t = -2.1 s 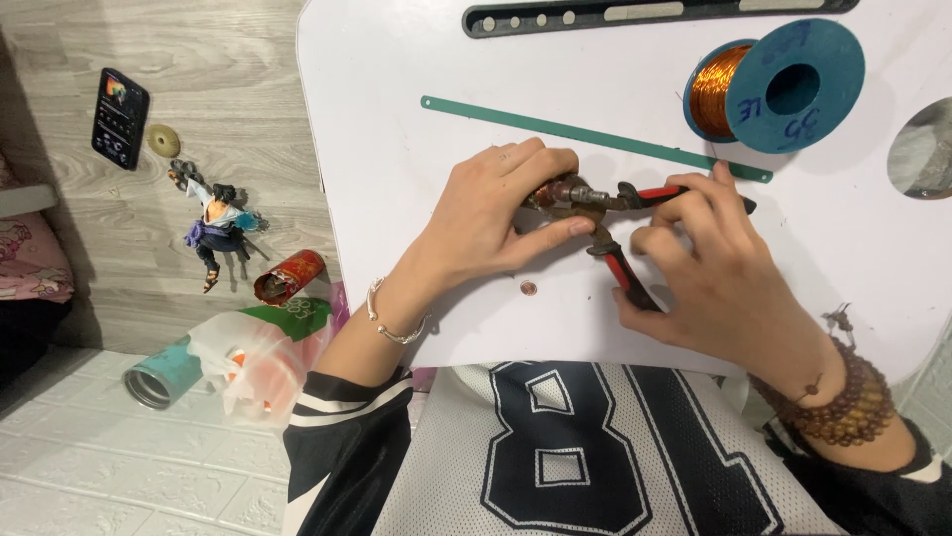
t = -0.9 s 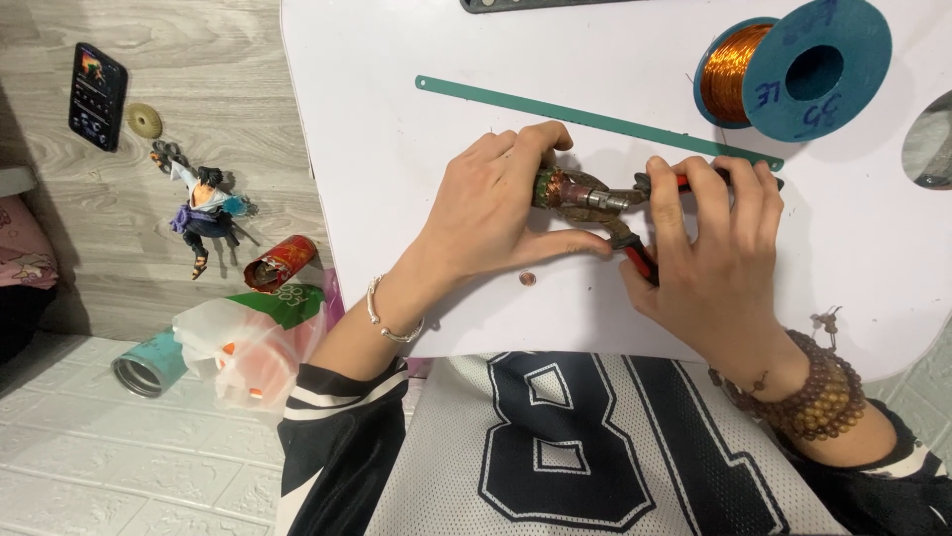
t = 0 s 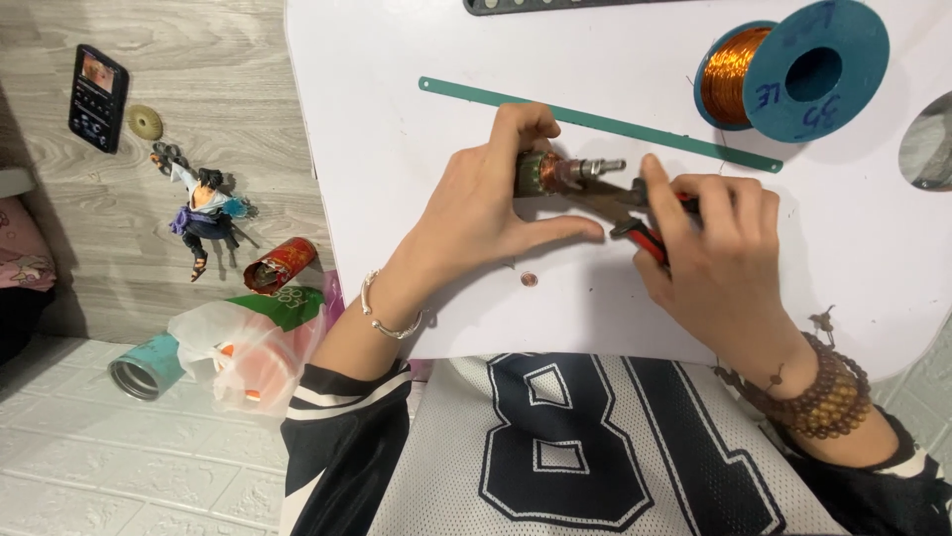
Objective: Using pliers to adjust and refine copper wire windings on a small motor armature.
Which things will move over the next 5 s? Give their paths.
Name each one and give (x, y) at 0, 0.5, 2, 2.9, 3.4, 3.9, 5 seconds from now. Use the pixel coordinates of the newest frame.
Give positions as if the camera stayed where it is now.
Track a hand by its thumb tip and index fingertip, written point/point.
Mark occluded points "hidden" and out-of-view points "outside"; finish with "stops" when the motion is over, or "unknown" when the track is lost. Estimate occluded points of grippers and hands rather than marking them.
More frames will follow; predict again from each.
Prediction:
small motor armature with copper windings: (541, 173) (531, 152) (401, 30) (435, 57) (435, 58) (438, 44) (455, 36)
red and black handled pliers: (628, 210) (637, 189) (684, 331) stops
green hacksaw blade: (598, 124) (598, 124) (776, 137) (710, 16) (613, 59) (591, 109) (591, 47)
left hand: (600, 242)/(553, 133) (555, 178)/(535, 129) (415, 35)/(416, 18) (450, 63)/(451, 47) (456, 62)/(447, 46) (461, 42)/(451, 29) (486, 54)/(460, 15)
right hand: (649, 234)/(650, 162) (669, 192)/(682, 146) (830, 380)/(768, 371) (762, 192)/(746, 189) (701, 185)/(685, 182) (629, 234)/(678, 171) (714, 201)/(689, 179)

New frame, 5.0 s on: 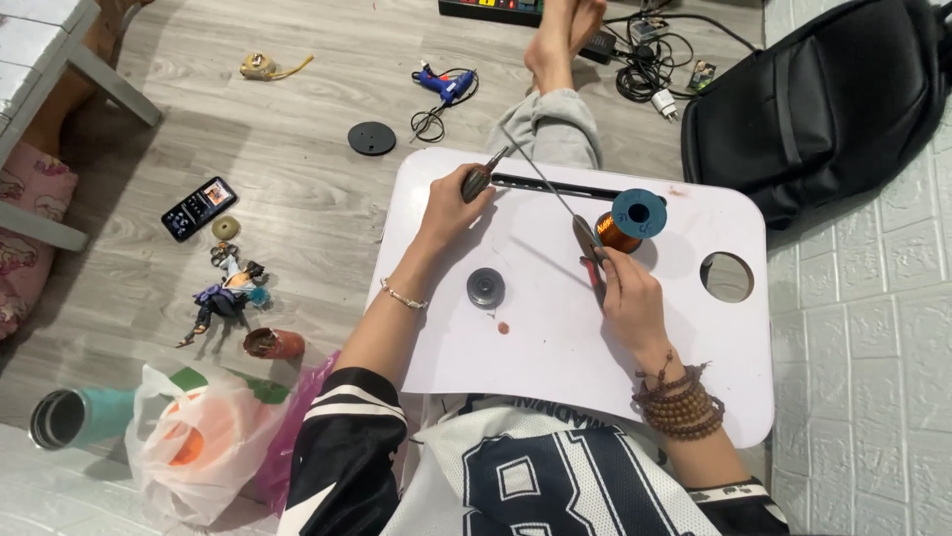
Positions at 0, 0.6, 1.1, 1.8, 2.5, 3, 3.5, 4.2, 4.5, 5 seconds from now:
small motor armature with copper windings: (479, 179) (492, 166) (433, 180) (370, 315) (577, 258) (599, 256) (609, 260) (617, 272) (630, 279) (641, 283)
green hacksaw blade: (547, 185) (561, 176) (752, 183) (783, 315) (643, 279) (581, 184) (535, 213) (530, 205) (509, 216) (494, 231)
white lap table: (567, 290) (567, 290) (577, 294) (572, 359) (581, 358) stops
left hand: (493, 189)/(484, 171) (513, 176)/(504, 142) (449, 187)/(432, 179) (379, 320)/(372, 342) (599, 293)/(602, 249) (618, 291)/(614, 249) (633, 285)/(632, 223) (638, 302)/(638, 243) (649, 307)/(658, 245) (651, 299)/(664, 244)
right hand: (612, 257)/(598, 254) (619, 263)/(601, 256) (780, 272)/(772, 268) (786, 401)/(770, 390) (731, 315)/(708, 303) (709, 302)/(682, 282) (696, 299)/(668, 286) (694, 315)/(678, 296) (688, 316)/(673, 299) (684, 319)/(675, 304)

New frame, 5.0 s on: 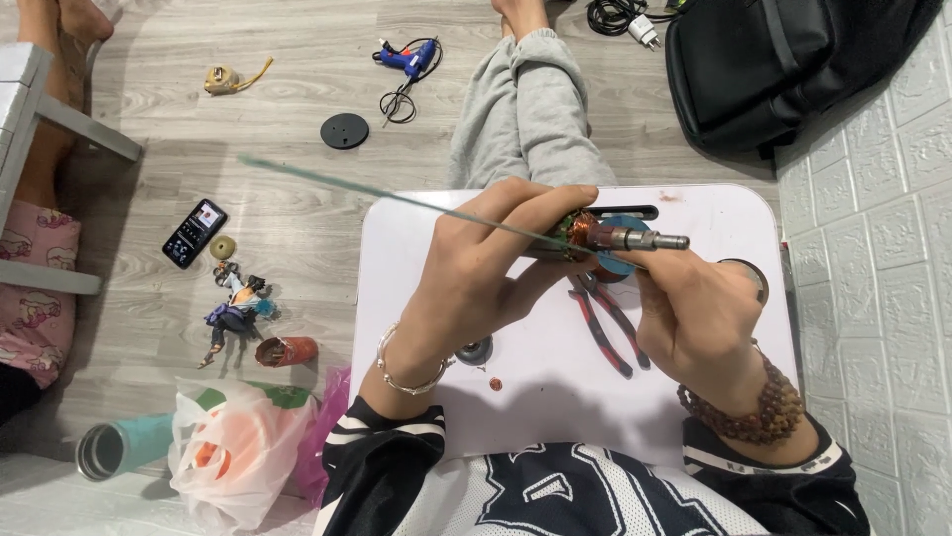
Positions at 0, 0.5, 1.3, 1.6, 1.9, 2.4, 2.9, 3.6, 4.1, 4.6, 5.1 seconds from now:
small motor armature with copper windings: (573, 235) (542, 213) (499, 205) (536, 212) (522, 227) (533, 262) (538, 266) (527, 252) (507, 198) (506, 242) (504, 255)
green hacksaw blade: (431, 207) (438, 166) (458, 187) (452, 177) (448, 244) (458, 377) (470, 354) (527, 270) (515, 155) (524, 229) (526, 278)
left hand: (589, 251)/(587, 190) (567, 234)/(557, 173) (536, 228)/(510, 164) (565, 237)/(551, 170) (556, 251)/(535, 184) (556, 275)/(549, 216) (548, 267)/(552, 215) (541, 272)/(537, 201) (542, 228)/(490, 164) (524, 257)/(511, 223) (509, 266)/(499, 248)
right hand: (642, 264)/(630, 250) (635, 259)/(614, 242) (655, 249)/(623, 238) (650, 250)/(618, 233) (640, 263)/(627, 246) (634, 335)/(626, 286) (646, 321)/(625, 267) (700, 276)/(678, 228) (654, 262)/(634, 223) (576, 314)/(553, 270) (542, 315)/(530, 281)

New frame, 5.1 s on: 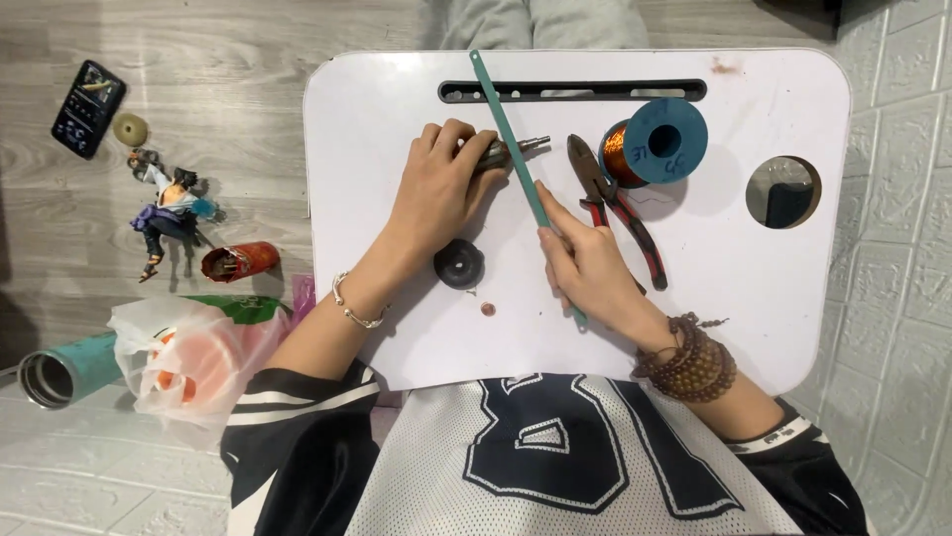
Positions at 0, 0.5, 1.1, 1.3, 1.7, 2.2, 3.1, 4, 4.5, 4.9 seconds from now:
small motor armature with copper windings: (497, 152) (502, 159) (501, 160) (506, 163) (502, 160) (505, 161) (516, 173) stops
green hacksaw blade: (527, 186) (525, 179) (523, 173) (515, 141) (522, 166) (535, 187) (530, 163) (539, 153) (550, 144) (560, 127)
left hand: (503, 168)/(491, 141) (510, 173)/(498, 145) (511, 173)/(497, 149) (514, 179)/(502, 154) (513, 175)/(499, 147) (513, 175)/(500, 150) (523, 188)/(513, 158) stops
right hand: (546, 235)/(532, 189) (540, 228)/(528, 186) (539, 228)/(528, 189) (536, 204)/(525, 163) (544, 223)/(535, 182) (557, 240)/(547, 201) (550, 221)/(542, 184) (559, 219)/(549, 173) (565, 219)/(561, 172) (575, 218)/(571, 172)

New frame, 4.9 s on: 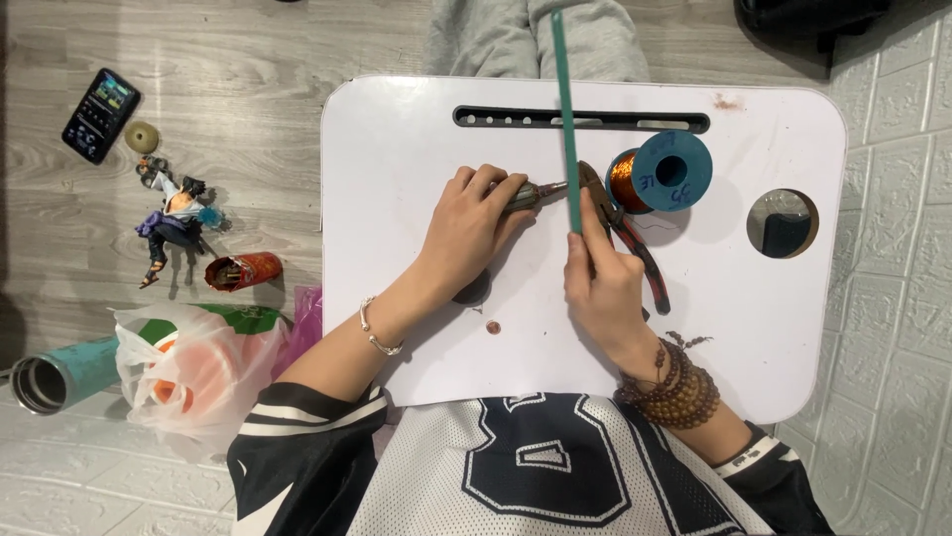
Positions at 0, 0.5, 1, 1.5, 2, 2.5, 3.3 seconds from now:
small motor armature with copper windings: (527, 195) (525, 194) (524, 194) (525, 196) (523, 193) (526, 202) (511, 180)
green hacksaw blade: (571, 155) (550, 173) (564, 158) (545, 202) (539, 183) (537, 181) (536, 204)
left hand: (532, 211)/(523, 179) (533, 211)/(522, 179) (533, 211)/(522, 179) (531, 212)/(522, 180) (530, 209)/(521, 180) (533, 216)/(524, 187) (522, 195)/(505, 168)
right hand: (583, 242)/(581, 198) (565, 248)/(559, 201) (579, 243)/(577, 199) (560, 253)/(554, 218) (555, 237)/(550, 200) (558, 236)/(550, 199) (555, 258)/(548, 223)

